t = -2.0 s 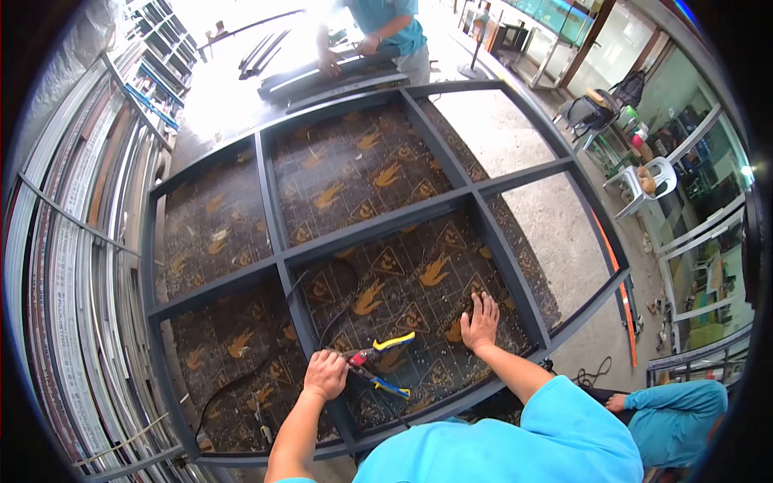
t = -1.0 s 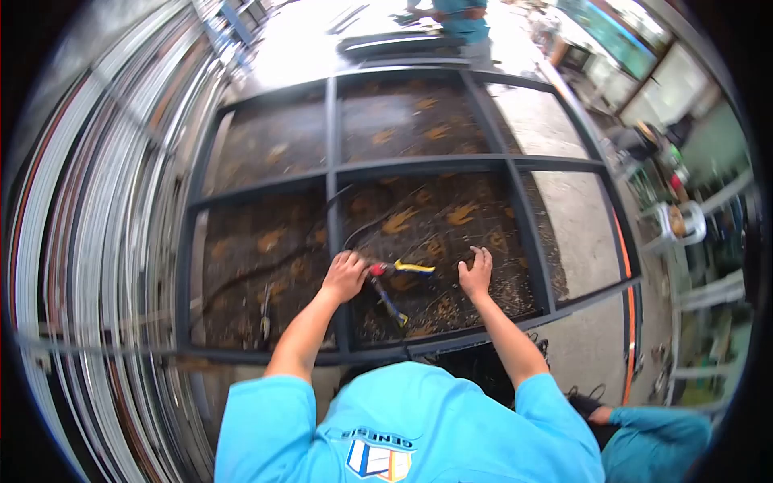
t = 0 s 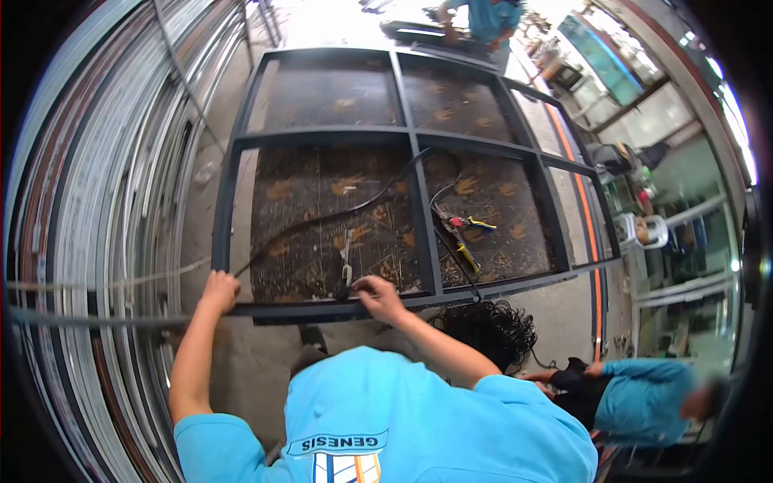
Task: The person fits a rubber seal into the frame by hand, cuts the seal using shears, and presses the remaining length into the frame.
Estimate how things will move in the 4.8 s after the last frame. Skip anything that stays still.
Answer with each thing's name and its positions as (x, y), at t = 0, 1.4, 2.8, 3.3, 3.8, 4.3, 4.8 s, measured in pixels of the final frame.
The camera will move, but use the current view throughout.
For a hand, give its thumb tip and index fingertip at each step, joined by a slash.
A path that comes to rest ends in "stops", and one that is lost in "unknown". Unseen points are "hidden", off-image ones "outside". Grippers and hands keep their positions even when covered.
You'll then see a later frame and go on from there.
black rubber seal strip: (350, 211) (346, 217) (347, 225) (357, 222) (345, 226) (320, 221) (360, 207)
right hand: (364, 293)/(360, 286) (241, 302)/(245, 298) (238, 293)/(248, 289) (244, 318)/(260, 331) (242, 313)/(253, 317) (224, 310)/(239, 308) (218, 308)/(240, 309)

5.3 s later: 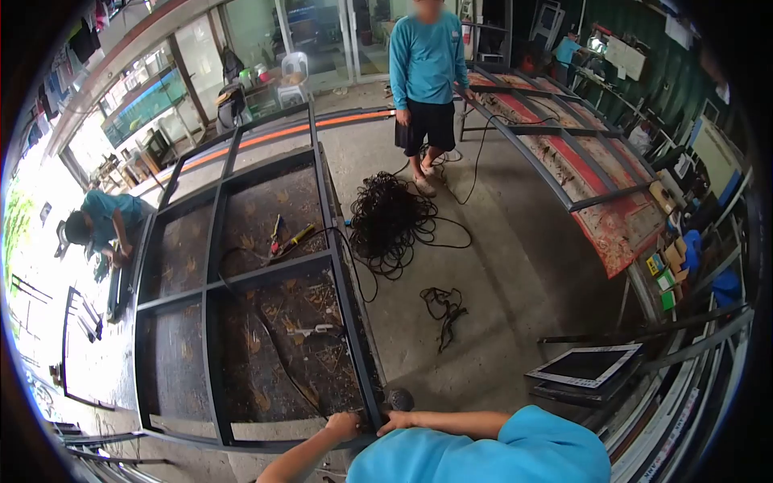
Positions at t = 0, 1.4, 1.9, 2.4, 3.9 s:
black rubber seal strip: (268, 332) (271, 355) (266, 351) (262, 350) (252, 350)
left hand: (357, 428)/(358, 425) (347, 432)/(347, 429) (340, 432)/(340, 429) (336, 436)/(337, 432) (323, 434)/(323, 433)

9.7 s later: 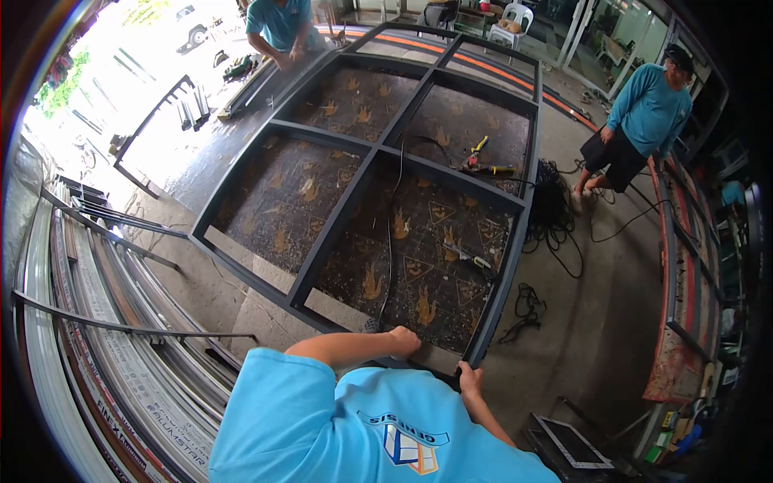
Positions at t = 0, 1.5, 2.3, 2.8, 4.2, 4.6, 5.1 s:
black rubber seal strip: (390, 225) (387, 229) (381, 256) (378, 273) (364, 335) (344, 327) (342, 328)
left hand: (406, 355)/(409, 351) (385, 348)/(386, 343) (379, 346)/(380, 342) (407, 359)/(407, 355) (354, 332)/(358, 328) (332, 315)/(332, 313) (332, 318)/(332, 316)
right hand: (461, 362)/(460, 367) (461, 362)/(460, 365) (461, 363)/(463, 364) (476, 363)/(486, 356) (394, 354)/(392, 353) (371, 344)/(370, 344) (363, 341)/(364, 343)

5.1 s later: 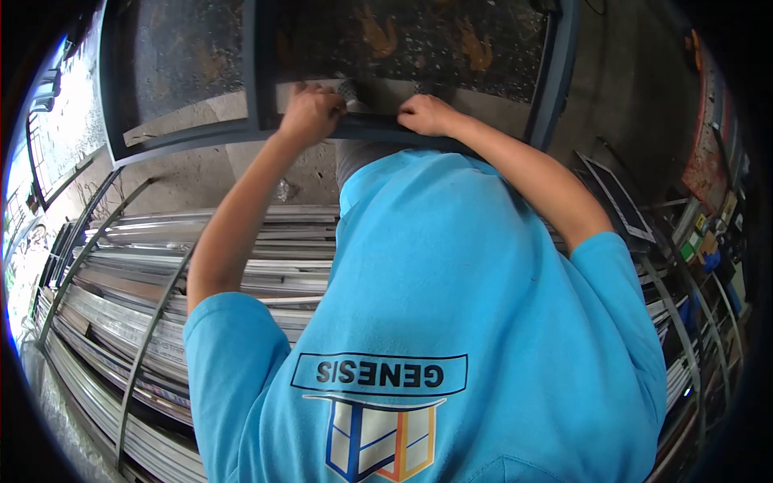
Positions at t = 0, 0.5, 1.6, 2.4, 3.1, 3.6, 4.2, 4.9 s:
black rubber seal strip: (362, 115) (316, 33) (342, 1) (329, 10) (319, 21) (311, 36) (308, 67) (307, 70)
left hand: (341, 110)/(339, 107) (339, 114)/(337, 106) (367, 115)/(374, 108) (371, 114)/(370, 109) (379, 112)/(383, 107) (378, 112)/(381, 108) (364, 117)/(369, 112) (366, 115)/(369, 107)
right hand: (401, 120)/(400, 119) (397, 121)/(397, 118) (376, 117)/(379, 112) (401, 121)/(401, 117) (394, 120)/(390, 114) (395, 120)/(395, 115) (385, 116)/(388, 119) (379, 119)/(380, 117)

